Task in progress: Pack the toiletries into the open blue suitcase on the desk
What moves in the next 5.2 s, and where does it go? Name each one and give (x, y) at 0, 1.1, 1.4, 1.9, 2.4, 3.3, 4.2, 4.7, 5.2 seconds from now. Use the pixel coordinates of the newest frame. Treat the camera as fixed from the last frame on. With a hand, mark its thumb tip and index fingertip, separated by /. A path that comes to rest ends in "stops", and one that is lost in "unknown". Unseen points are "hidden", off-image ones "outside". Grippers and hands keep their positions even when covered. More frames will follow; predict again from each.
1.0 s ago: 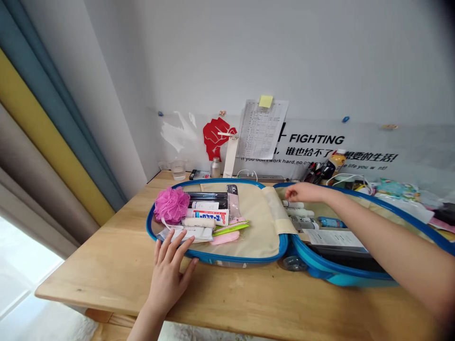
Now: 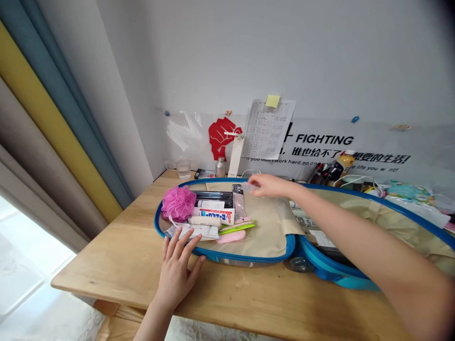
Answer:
small clear bottle with white cap: (249, 187) (212, 197) stops
white cylindrical bottle: (301, 205) (301, 205) (298, 204) (280, 181) (200, 226) stops
small pale pink box: hidden hidden hidden (298, 206) (298, 206) hidden (301, 198) (250, 203) (232, 202)
right hand: (254, 193)/(249, 187) (296, 194)/(293, 195) (295, 205)/(295, 204) (282, 190)/(277, 184) (204, 230)/(202, 225) (246, 189)/(241, 187) (300, 196)/(304, 197) (254, 199)/(251, 199) (231, 206)/(228, 200)

